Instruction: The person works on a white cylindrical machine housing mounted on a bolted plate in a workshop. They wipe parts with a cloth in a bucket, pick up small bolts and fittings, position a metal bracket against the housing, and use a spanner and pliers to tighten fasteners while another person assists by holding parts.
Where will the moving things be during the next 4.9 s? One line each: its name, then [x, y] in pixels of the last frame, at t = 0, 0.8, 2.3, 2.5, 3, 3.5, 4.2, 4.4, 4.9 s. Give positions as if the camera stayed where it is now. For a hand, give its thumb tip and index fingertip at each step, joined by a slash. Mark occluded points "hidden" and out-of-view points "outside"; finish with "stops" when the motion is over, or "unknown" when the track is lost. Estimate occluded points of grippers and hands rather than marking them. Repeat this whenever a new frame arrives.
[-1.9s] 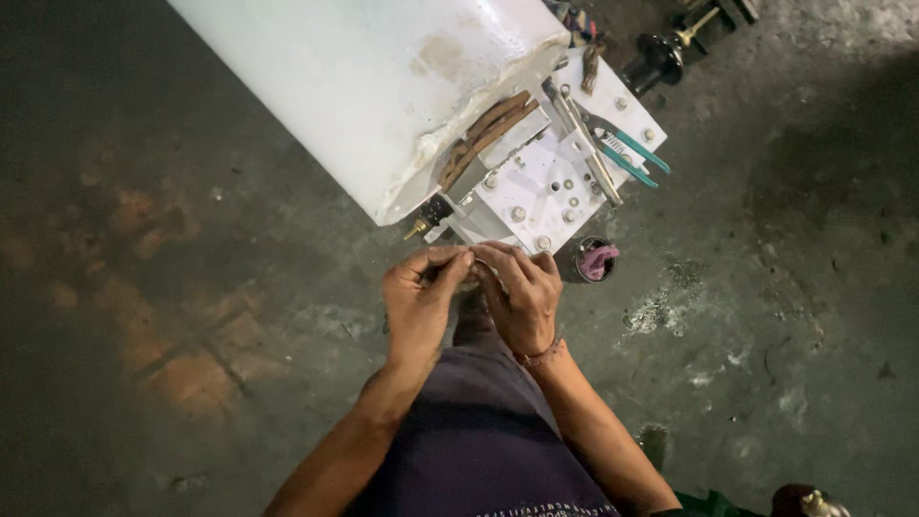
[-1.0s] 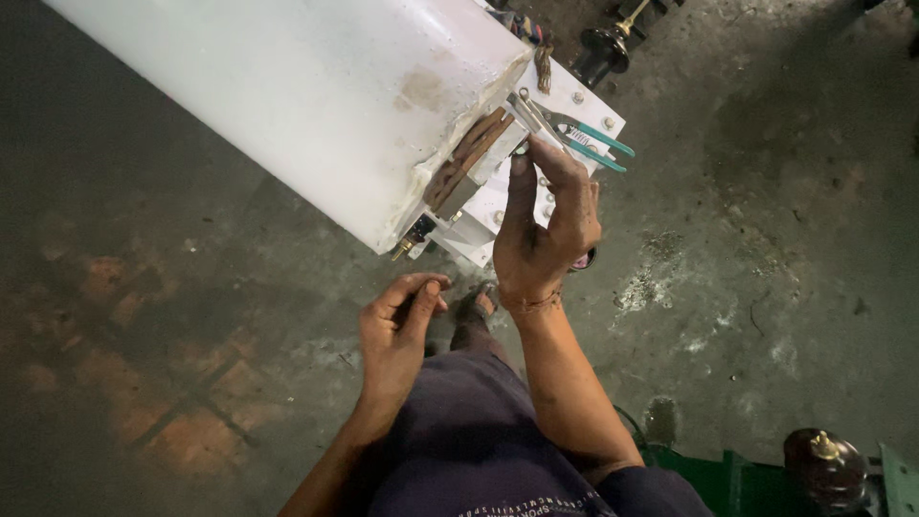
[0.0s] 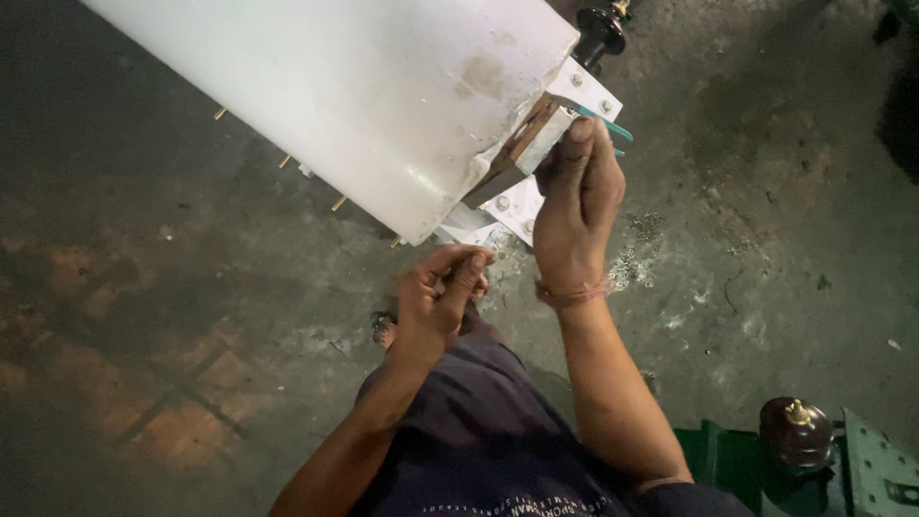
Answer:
small silver nut: [577, 122] [572, 123] hidden [554, 129] hidden hidden hidden [521, 137] [517, 131]
left hand: [481, 260]/[491, 257] [470, 253]/[479, 249] [508, 260]/[514, 251] [518, 250]/[527, 244] [523, 252]/[531, 246] [532, 256]/[539, 249] [508, 261]/[516, 255] [509, 252]/[517, 248] [546, 232]/[552, 204]
right hand: [581, 128]/[557, 160] [572, 136]/[547, 167] [553, 146]/[548, 152] [557, 136]/[543, 162] [551, 136]/[544, 156] [549, 136]/[562, 136] [532, 148]/[509, 156] [534, 133]/[517, 157] [535, 134]/[515, 151]

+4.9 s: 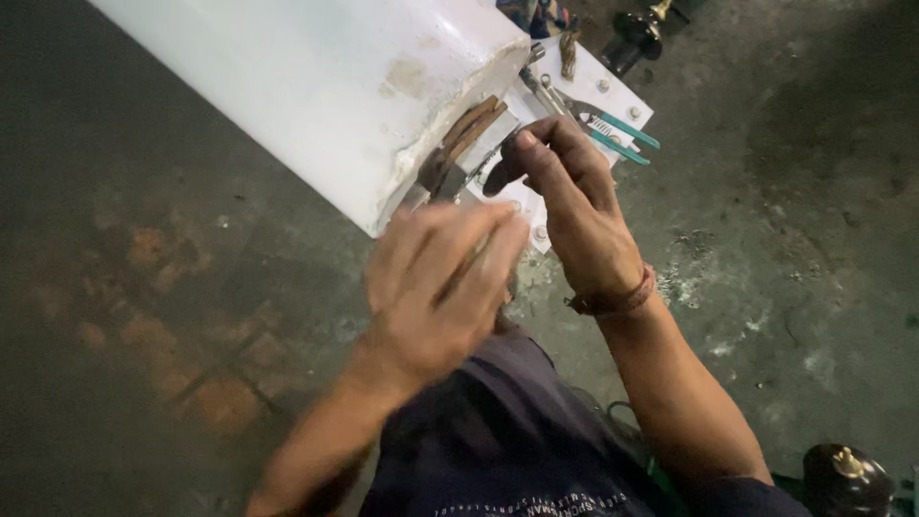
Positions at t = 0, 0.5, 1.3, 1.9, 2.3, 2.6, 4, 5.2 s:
small silver nut: [513, 138] [565, 182] [613, 223] [506, 160] [507, 147] [516, 146] [539, 132] [523, 137]
left hand: [522, 234]/[523, 207] [499, 161]/[494, 136] [484, 177]/[483, 181] [481, 255]/[480, 247] [465, 263]/[465, 256] [466, 266]/[466, 258] [457, 274]/[460, 267] [509, 186]/[527, 166]
right hand: [528, 141]/[511, 157] [532, 177]/[515, 182] [612, 227]/[616, 226] [511, 167]/[526, 158] [507, 155]/[525, 146] [515, 149]/[531, 145] [535, 143]/[544, 144] [523, 143]/[537, 141]

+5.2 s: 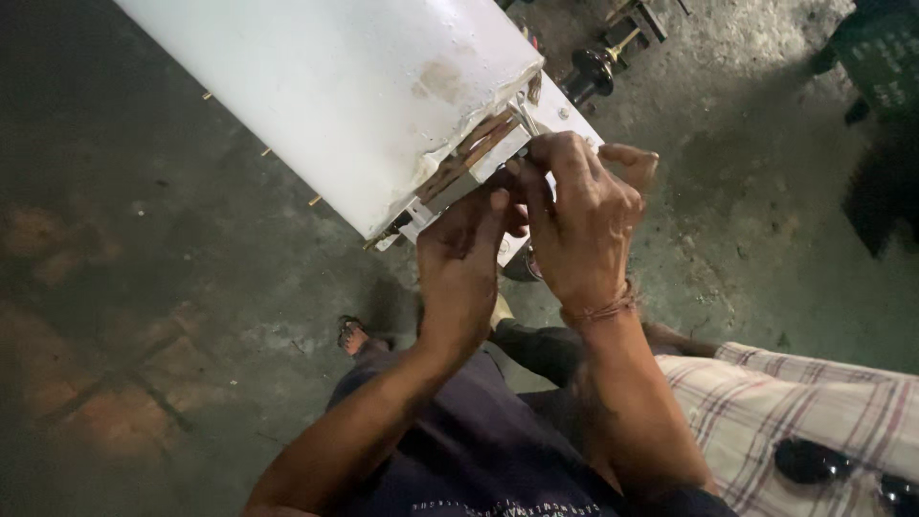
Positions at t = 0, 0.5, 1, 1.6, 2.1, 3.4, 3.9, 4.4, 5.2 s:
small silver nut: [523, 154] [519, 158] [511, 167] [504, 173] [487, 178] [431, 185] hidden hidden [463, 312]
silver ring spanner: [528, 119] [528, 119] [528, 119] [528, 119] [528, 119] [528, 119] [550, 158] [601, 127] hidden
left hand: [504, 198]/[519, 181] [507, 174]/[522, 178] [500, 188]/[508, 177] [504, 199]/[520, 190] [480, 191]/[503, 180] [428, 220]/[451, 205] unknown
right hand: [522, 160]/[536, 159] [524, 145]/[558, 119] [526, 164]/[560, 157] [673, 98]/[702, 123] [682, 160]/[708, 188] [541, 196]/[561, 187] [523, 182]/[538, 183] [614, 134]/[612, 133] [502, 305]/[460, 284]

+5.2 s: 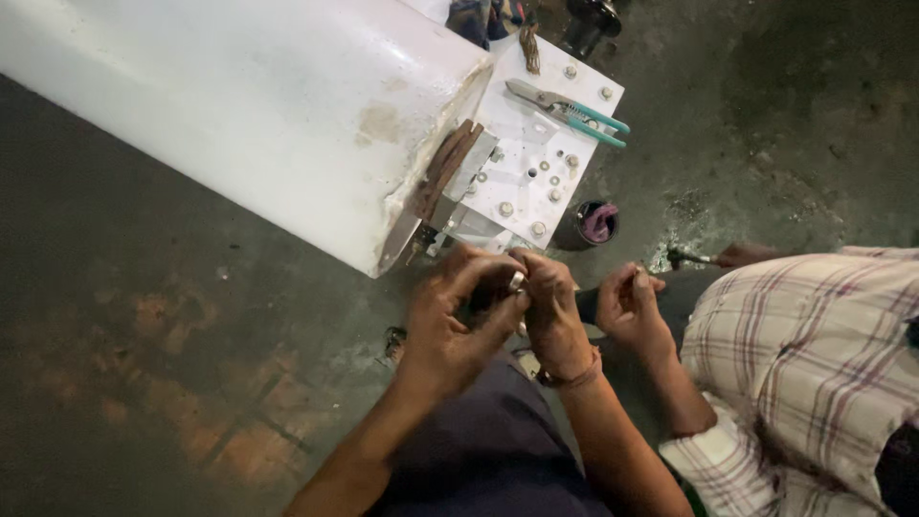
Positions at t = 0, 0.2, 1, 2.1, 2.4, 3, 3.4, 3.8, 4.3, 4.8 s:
small silver nut: [515, 281] [504, 249] [504, 154] [499, 149] [499, 146] hidden hidden hidden hidden hidden
left hand: [518, 299]/[517, 269] [505, 257]/[510, 235] [506, 166]/[491, 153] [504, 151]/[471, 139] [500, 150]/[480, 130] [506, 144]/[491, 147] [482, 159]/[483, 150] [483, 162]/[490, 155] [490, 161]/[489, 132] [499, 153]/[490, 130]
right hand: [555, 267]/[511, 258] [528, 263]/[509, 254] [526, 167]/[578, 108] [501, 153]/[500, 169] [516, 154]/[503, 160] [435, 167]/[439, 141] [474, 159]/[452, 138] [469, 151]/[449, 132] [487, 149]/[475, 135] [498, 143]/[489, 133]

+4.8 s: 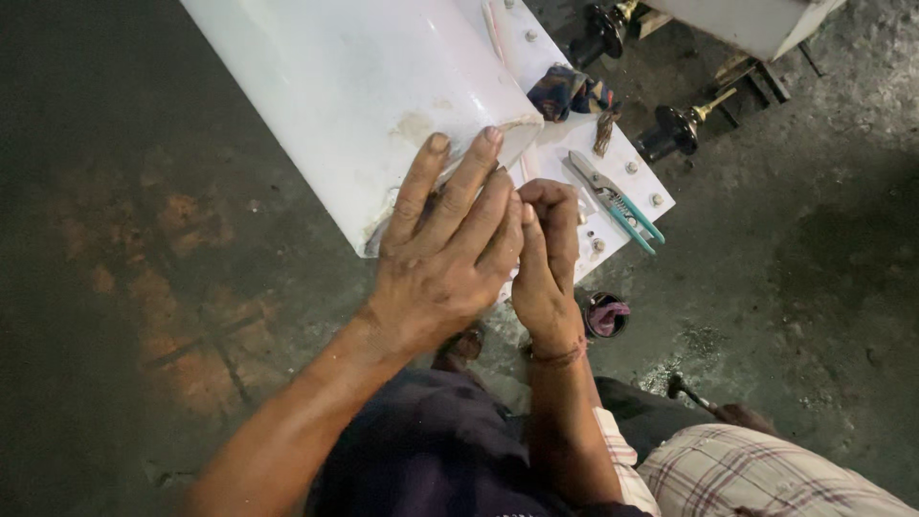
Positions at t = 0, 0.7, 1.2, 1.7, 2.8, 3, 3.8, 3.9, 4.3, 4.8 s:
small silver nut: hidden hidden hidden [433, 323] hidden hidden hidden hidden hidden [335, 305]
silver ring spanner: hidden hidden hidden [499, 328] [366, 330] [381, 343] [392, 337] [405, 334] [407, 334] [392, 337]
left hand: [509, 219]/[509, 195] [497, 228]/[513, 171] [451, 356]/[463, 316] [423, 328]/[428, 310] [315, 340]/[335, 326] [328, 342]/[343, 333] [337, 325]/[349, 316] [341, 323]/[352, 315] [343, 320]/[355, 310] [328, 306]/[339, 295]
right hand: [522, 209]/[518, 197] [516, 224]/[511, 200] [466, 332]/[464, 320] [445, 333]/[458, 330] [366, 255]/[359, 199] [363, 245]/[361, 193] [363, 232]/[355, 178] [437, 243]/[364, 179] [357, 228]/[344, 179] [362, 230]/[344, 177]

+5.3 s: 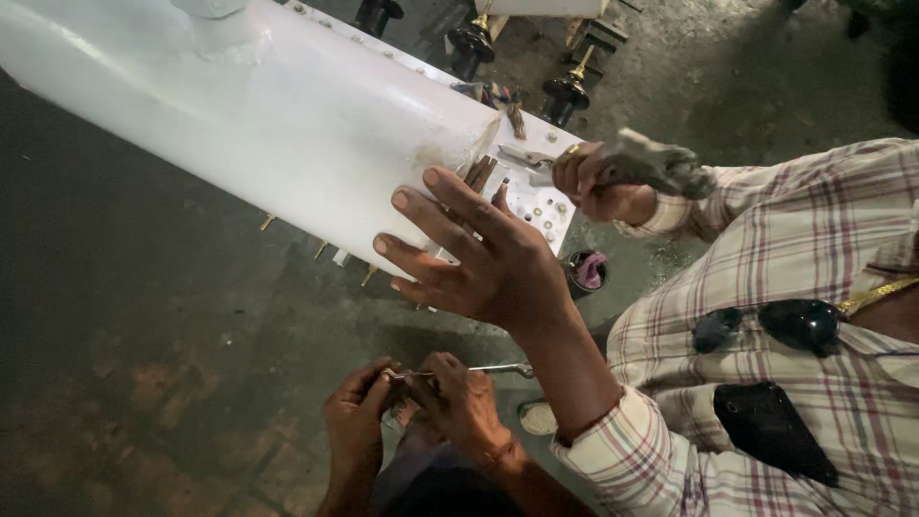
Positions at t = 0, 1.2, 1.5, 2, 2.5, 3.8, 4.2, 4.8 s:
small silver nut: [389, 373] hidden hidden hidden [404, 348] [468, 292] [468, 274] [466, 283]
silver ring spanner: [459, 371] [461, 372] [453, 379] [442, 370] [431, 376] [385, 332] [378, 323] [389, 316]
left hand: [383, 375]/[390, 362] [376, 372]/[385, 369] [367, 374]/[377, 373] [368, 360]/[391, 353] [390, 349]/[405, 339] [401, 311]/[409, 306] [395, 302]/[403, 296] [406, 297]/[415, 292]
right hand: [391, 275]/[376, 235] [400, 264]/[384, 235] [397, 270]/[378, 239] [411, 315]/[421, 291] [414, 373]/[421, 366] [473, 295]/[478, 290] [469, 277]/[477, 271] [468, 289]/[473, 283]

